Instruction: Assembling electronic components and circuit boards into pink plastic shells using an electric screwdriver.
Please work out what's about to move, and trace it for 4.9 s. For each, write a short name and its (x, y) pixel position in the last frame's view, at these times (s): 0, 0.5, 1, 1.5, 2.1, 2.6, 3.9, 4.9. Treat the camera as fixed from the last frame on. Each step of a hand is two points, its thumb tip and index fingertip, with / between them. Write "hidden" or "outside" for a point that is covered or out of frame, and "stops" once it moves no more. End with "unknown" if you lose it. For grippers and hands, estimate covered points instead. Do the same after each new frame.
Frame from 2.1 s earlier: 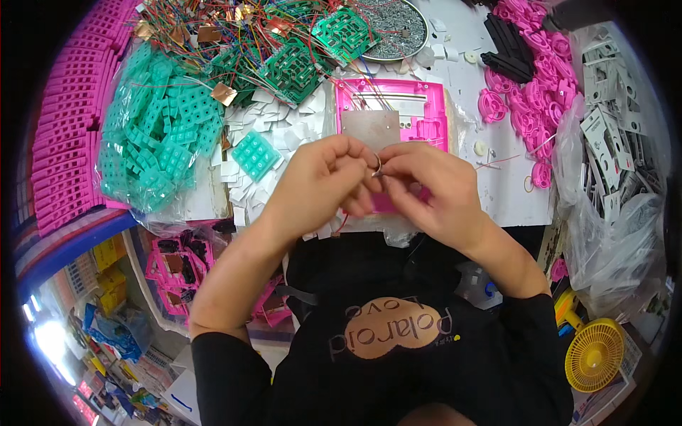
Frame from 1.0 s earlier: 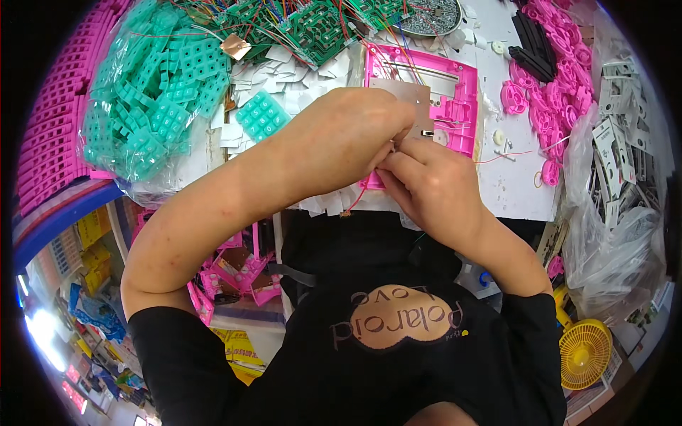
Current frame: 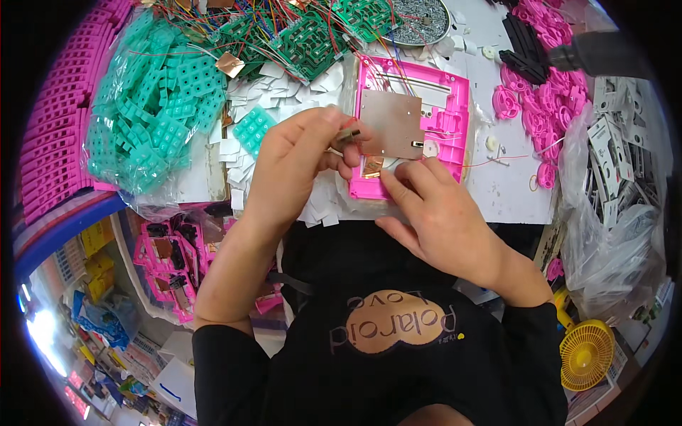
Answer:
left hand: (331, 111)/(363, 133) (372, 153)/(374, 164) (356, 194)/(370, 174) (355, 197)/(377, 164) (386, 224)/(414, 187) (398, 232)/(427, 196) (409, 226)/(436, 203) (374, 52)/(364, 43)
right hand: (389, 221)/(386, 175) (411, 194)/(392, 160) (434, 139)/(425, 129) (440, 206)/(445, 194) (425, 205)/(429, 194) (425, 203)/(427, 192) (407, 81)/(417, 81) (391, 66)/(364, 21)

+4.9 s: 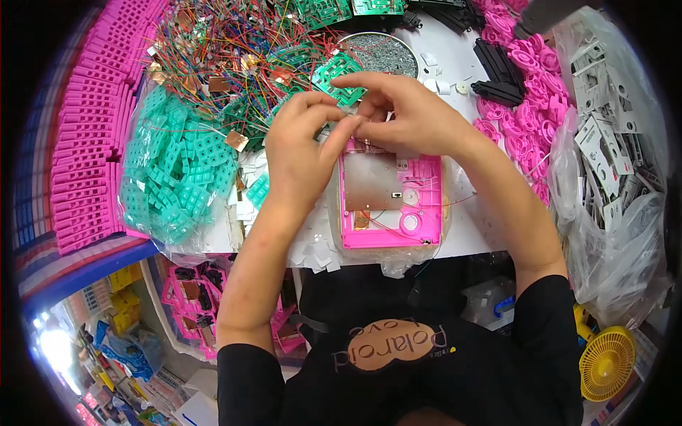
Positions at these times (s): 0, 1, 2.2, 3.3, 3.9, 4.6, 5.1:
left hand: (348, 118)/(339, 111) (384, 143)/(385, 138) (399, 161)/(397, 155) (407, 151)/(401, 146) (409, 150)/(414, 140) (239, 195)/(233, 192) (345, 153)/(343, 137)
right hand: (365, 128)/(337, 90) (410, 166)/(407, 159) (423, 177)/(428, 174) (416, 186)/(409, 172) (408, 185)/(401, 157) (416, 193)/(406, 175) (385, 137)/(379, 124)

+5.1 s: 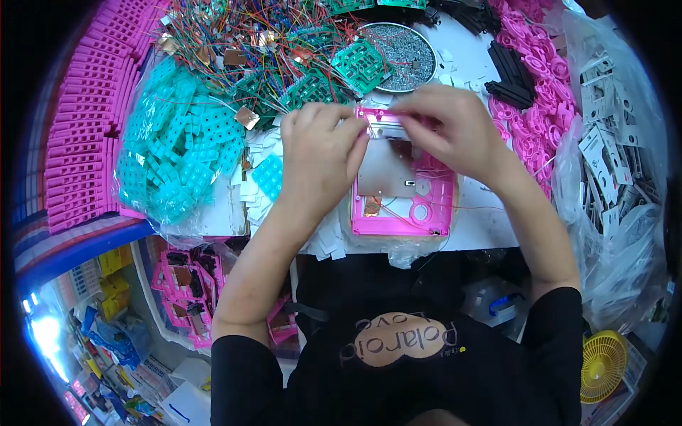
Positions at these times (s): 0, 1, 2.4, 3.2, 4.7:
black plastic motor module: (509, 95) (509, 95) (405, 166) (397, 171) (385, 174)
left hand: (362, 139)/(362, 122) (389, 144)/(389, 137) (373, 149)/(377, 141) (378, 155)/(382, 145) (391, 151)/(375, 147)
right hand: (404, 126)/(398, 112) (417, 158)/(404, 131) (431, 191)/(427, 150) (427, 188)/(411, 152) (426, 195)/(415, 157)

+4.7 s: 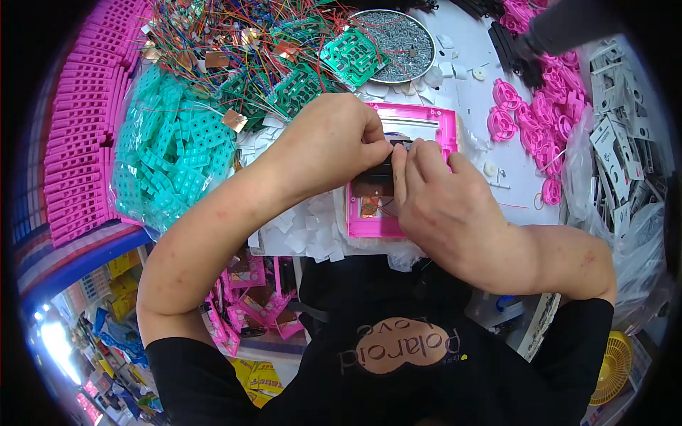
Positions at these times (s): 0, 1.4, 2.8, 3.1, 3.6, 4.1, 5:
black plastic motor module: (384, 170) (401, 163) (416, 157) (416, 160) (404, 167) (400, 171) (398, 171)
gray electric screwdriver: (570, 23) (592, 67) (615, 196) (605, 199) (577, 157) (561, 170) (549, 213)
left hand: (386, 147)/(370, 144) (406, 58)/(405, 57) (409, 188)/(402, 183) (409, 192)/(403, 184) (390, 193)/(382, 150) (395, 195)/(383, 157) (392, 195)/(385, 172)

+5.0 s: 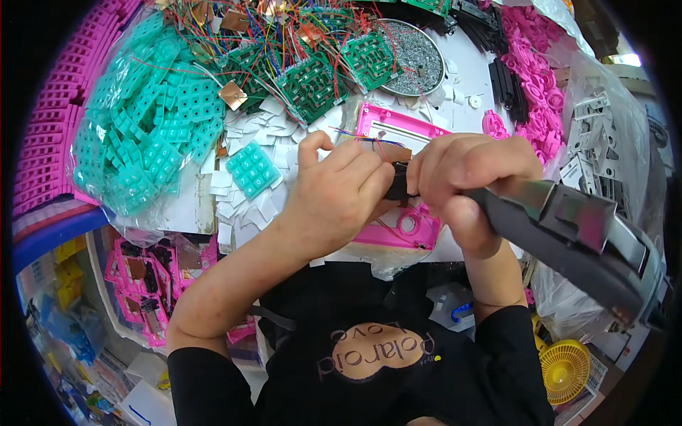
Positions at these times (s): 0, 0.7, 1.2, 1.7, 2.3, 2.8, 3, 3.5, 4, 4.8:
pink plastic shell with circuit board: (396, 192) (396, 192) (396, 192) (396, 192) (396, 192) (396, 192) (396, 192) (396, 192) (356, 206) hidden
black plastic motor module: (394, 181) (413, 136) (413, 132) (460, 136) (460, 136) (460, 136) (460, 136) (465, 130) (348, 170) hidden
gray electric screwdriver: (554, 234) hidden hidden (558, 95) (602, 151) (596, 214) (598, 193) (553, 97) (561, 79) hidden
left hand: (383, 203)/(383, 180) (382, 185)/(372, 123) (391, 185)/(393, 128) (406, 50)/(405, 47) (422, 151)/(419, 140) (428, 206)/(430, 197) (418, 177)/(431, 156) (410, 150)/(418, 127) (298, 210)/(308, 109) (351, 253)/(370, 236)
right hand: (440, 233)/(464, 158) (422, 127)/(430, 139) (423, 152)/(429, 133) (577, 125)/(562, 45) (585, 134)/(568, 121) (598, 233)/(597, 162) (579, 182)/(583, 133) (463, 89)/(486, 88) (583, 73)/(573, 48) (491, 125)/(493, 122)

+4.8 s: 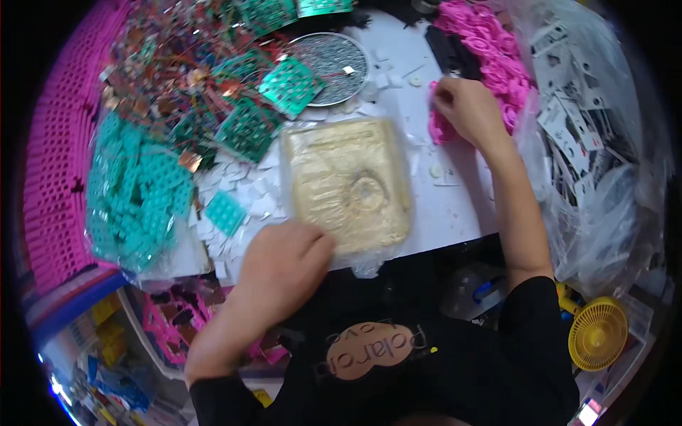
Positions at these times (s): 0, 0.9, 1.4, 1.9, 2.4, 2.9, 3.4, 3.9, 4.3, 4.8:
small round pink knob: (437, 93) (370, 190) (373, 188) (364, 196) (363, 196) (363, 196) (363, 196) (363, 196) hidden hidden
empty pink plastic shell: hidden hidden hidden hidden (92, 249) (103, 222) (96, 322) (281, 196) (328, 198) (351, 201)
silver printed faceplate: hidden hidden hidden hidden hidden hidden hidden (582, 140) (566, 120) (585, 135)
left hand: (322, 265)/(331, 247) (365, 255)/(362, 208) (48, 181)/(30, 188) (63, 190)/(30, 217) (138, 208)/(103, 212) (158, 196)/(115, 196) (104, 293)/(105, 251) (249, 227)/(235, 174) (287, 219)/(286, 174) (306, 206)/(315, 177)
right hand: (440, 96)/(443, 92) (385, 206)/(375, 192) (386, 212)/(378, 196) (366, 216)/(354, 202) (149, 241)/(138, 236) (125, 244)/(117, 240) (118, 301)/(90, 313) (507, 199)/(511, 168) (556, 123)/(561, 114) (596, 135)/(595, 122)

